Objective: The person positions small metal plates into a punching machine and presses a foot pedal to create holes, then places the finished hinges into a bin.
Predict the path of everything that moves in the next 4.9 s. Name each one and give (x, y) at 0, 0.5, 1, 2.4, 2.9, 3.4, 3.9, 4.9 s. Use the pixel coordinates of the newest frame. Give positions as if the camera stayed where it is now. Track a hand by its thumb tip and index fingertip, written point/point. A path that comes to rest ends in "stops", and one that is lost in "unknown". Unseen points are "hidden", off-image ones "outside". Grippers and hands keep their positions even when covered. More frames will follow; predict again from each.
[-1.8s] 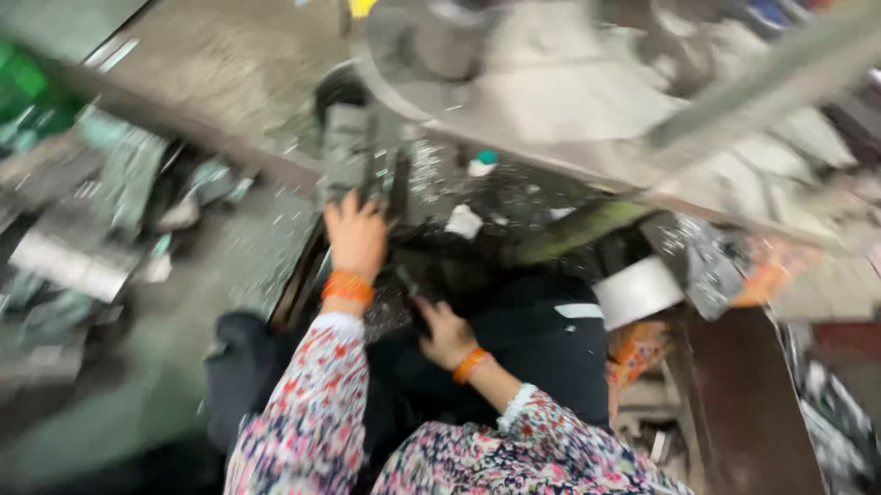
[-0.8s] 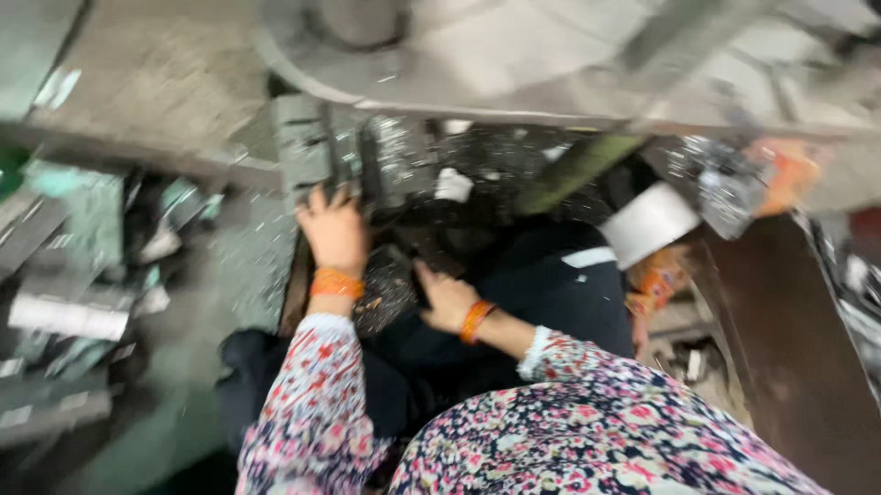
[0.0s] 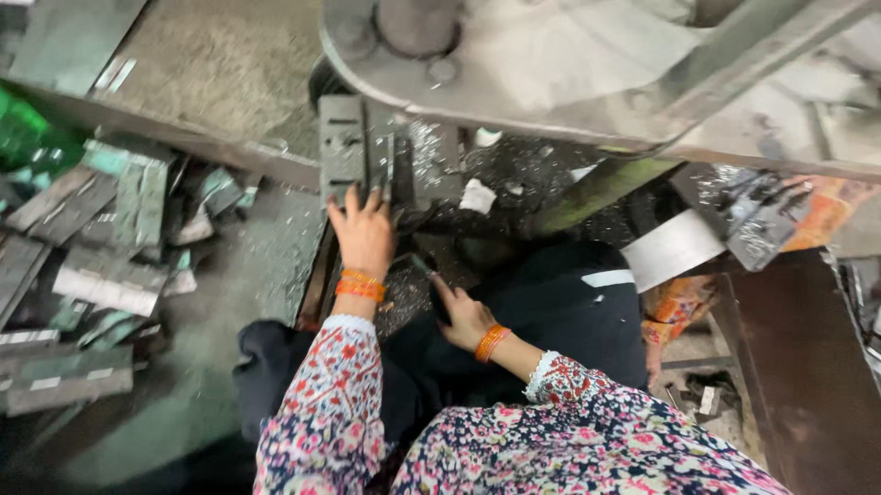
metal lever with black grip: (428, 276) (423, 255) (420, 244) (420, 270) (425, 275) (429, 279) (433, 283) (397, 252)
steel hinge: (387, 165) hidden hidden (380, 147) (381, 143) (382, 140) (383, 136) hidden
left hand: (382, 214)/(383, 190) (367, 207)/(356, 196) (356, 212)/(344, 201) (382, 190)/(378, 167) (381, 176)/(368, 162) (362, 166)/(349, 140) (391, 168)/(376, 147) (175, 291)/(159, 282)
right hand: (440, 325)/(436, 269) (438, 317)/(425, 264) (425, 292)/(423, 265) (430, 311)/(424, 264) (410, 314)/(399, 287) (434, 309)/(423, 284) (442, 321)/(433, 293) (425, 284)/(419, 256)

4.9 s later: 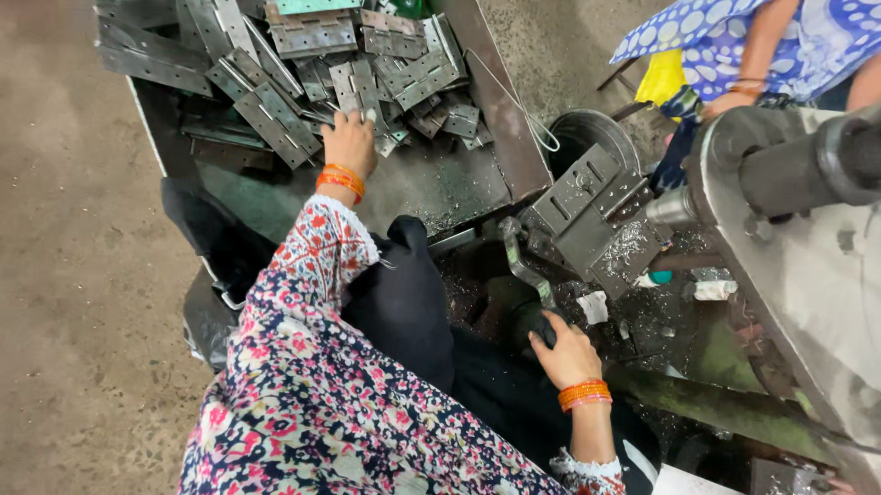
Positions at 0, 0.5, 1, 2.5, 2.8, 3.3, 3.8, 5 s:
metal lever with black grip: (537, 292) (536, 287) (543, 287) (549, 286) (552, 295) (549, 302) (534, 312) (519, 318)
steel hinge: (312, 34) (312, 34) hidden (524, 179) (610, 196) (611, 196) (620, 192) (603, 205)
left hand: (369, 143)/(368, 127) (307, 28)/outside unknown
right hand: (532, 335)/(545, 311) (531, 335)/(546, 309) (534, 344)/(548, 315) (533, 328)/(548, 308) (534, 326)/(549, 306) (528, 333)/(543, 306) (516, 346)/(532, 318) (497, 345)/(510, 324)

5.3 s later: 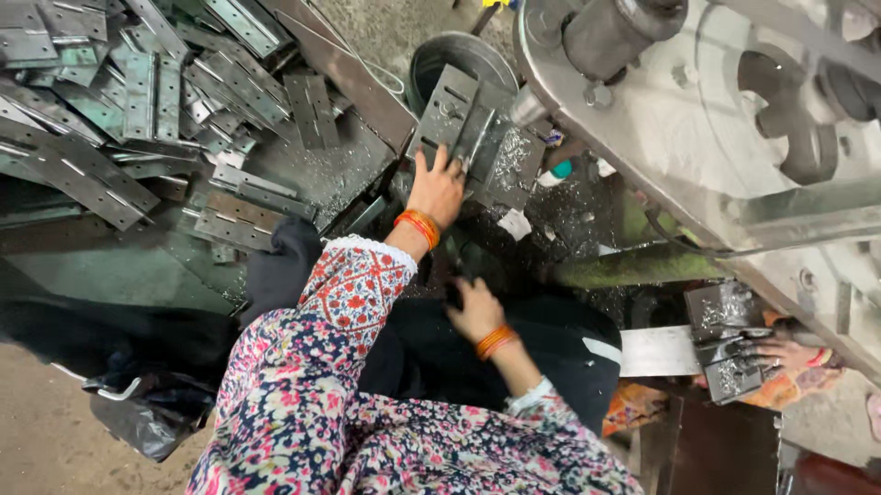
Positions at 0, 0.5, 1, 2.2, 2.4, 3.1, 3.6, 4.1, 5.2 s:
steel hinge: (479, 138) (485, 120) (482, 127) (487, 120) (485, 121) (487, 123) (489, 122) (490, 121) (486, 107)
left hand: (459, 184)/(460, 162) (468, 171)/(471, 149) (460, 174)/(470, 152) (461, 168)/(464, 151) (458, 170)/(462, 153) (463, 167)/(464, 156) (463, 164)/(468, 149) (464, 164)/(468, 151) (468, 152)/(467, 136)
right hand: (446, 303)/(451, 275) (447, 307)/(453, 285) (451, 301)/(456, 279) (444, 306)/(445, 291) (445, 303)/(449, 283) (455, 289)/(457, 270) (448, 308)/(450, 288) (458, 299)/(459, 279) (445, 309)/(451, 285)

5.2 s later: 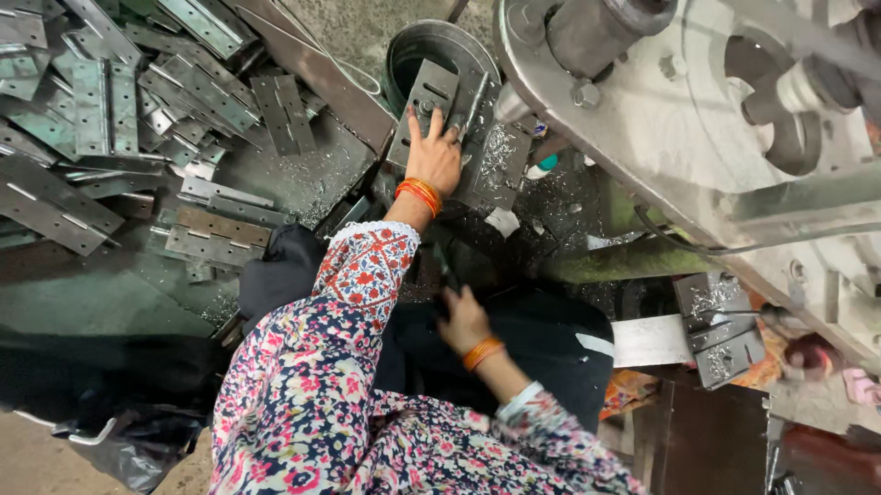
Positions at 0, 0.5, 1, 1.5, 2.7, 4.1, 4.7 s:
metal lever with black grip: (446, 272) (446, 268) (456, 259) (463, 258) (457, 253) (441, 273) (442, 269)
steel hinge: (474, 107) (477, 110) (467, 171) (481, 181) (455, 173) (462, 140) (464, 132)
left hand: (456, 153)/(454, 136) (451, 151)/(452, 137) (446, 223)/(448, 201) (455, 210)/(463, 191) (433, 185)/(438, 147) (444, 179)/(441, 167) (448, 169)/(447, 160)
right hand: (437, 312)/(442, 288) (436, 308)/(440, 285) (451, 290)/(453, 271) (449, 293)/(461, 261) (463, 232)/(460, 217) (433, 314)/(440, 286) (436, 308)/(440, 283)

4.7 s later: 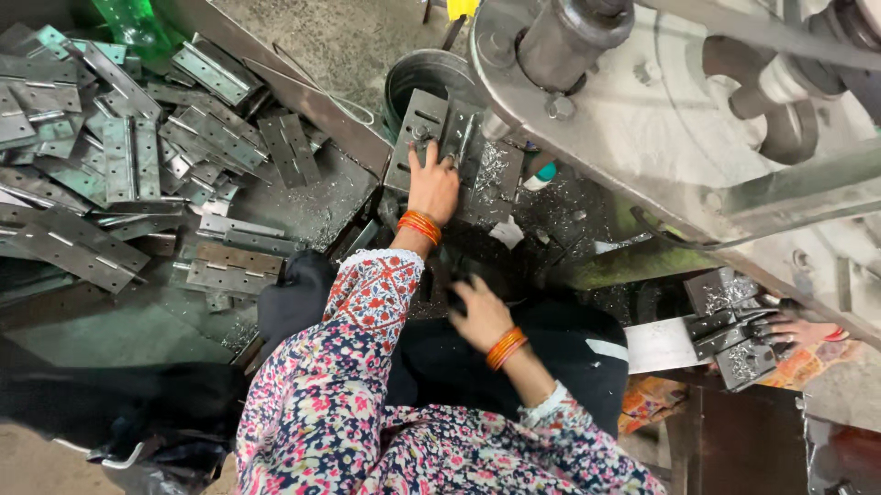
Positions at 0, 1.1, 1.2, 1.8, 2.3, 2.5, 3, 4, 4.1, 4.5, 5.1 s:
metal lever with black grip: (456, 275) (457, 277) (455, 271) (458, 282) (450, 290) (454, 285) (454, 296) (444, 249) (446, 247) (449, 248) (454, 262)
steel hinge: (464, 142) (469, 130) (464, 136) (466, 136) (466, 138) (466, 134) (468, 123) hidden hidden hidden hidden
brownish steel hinge: (234, 269) (234, 269) (234, 269) (234, 269) (234, 269) (234, 269) (234, 269) (268, 221) (273, 221) (277, 221) (462, 217)
left hand: (452, 178)/(451, 170) (451, 180)/(452, 162) (448, 185)/(450, 166) (451, 186)/(452, 162) (448, 186)/(450, 165) (451, 188)/(450, 168) (456, 169)/(453, 150) (260, 247)/(227, 216) (263, 245)/(228, 211) (261, 223)/(259, 190) (462, 226)/(477, 212)
right hand: (452, 313)/(454, 289) (450, 318)/(452, 292) (454, 310)/(454, 285) (454, 319)/(453, 294) (443, 332)/(444, 309) (447, 323)/(449, 299) (447, 336)/(448, 311) (454, 292)/(454, 271) stops

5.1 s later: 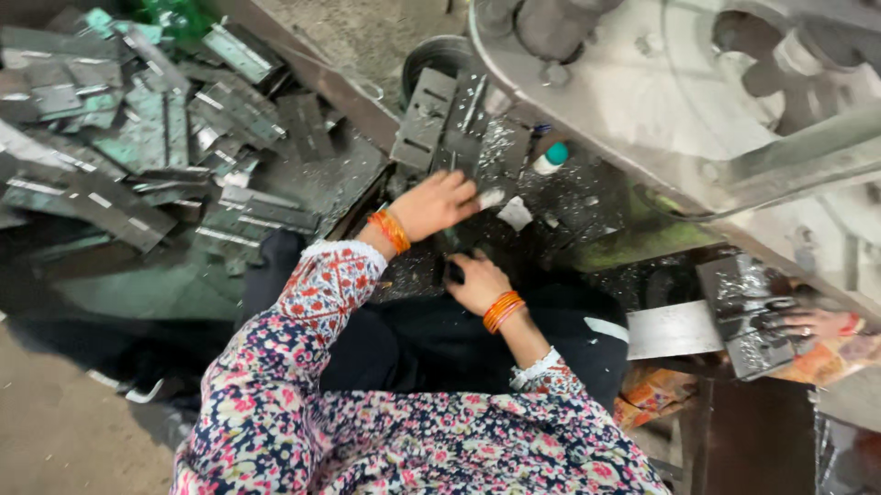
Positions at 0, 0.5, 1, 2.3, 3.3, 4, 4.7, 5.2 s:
brownish steel hinge: (461, 206) (459, 118) (454, 110) (448, 132) (456, 112) (459, 106) (452, 121) (441, 174)
left hand: (457, 212)/(474, 199) (434, 190)/(437, 179) (438, 191)/(439, 174) (443, 174)/(440, 167) (451, 158)/(453, 142) (453, 152)/(453, 140) (446, 161)/(448, 141) (426, 205)/(429, 190)
right hand: (447, 280)/(450, 257) (439, 289)/(445, 256) (439, 302)/(444, 277) (443, 300)/(445, 275) (443, 300)/(445, 277) (449, 290)/(452, 263) (441, 290)/(446, 263) (438, 286)/(442, 262)

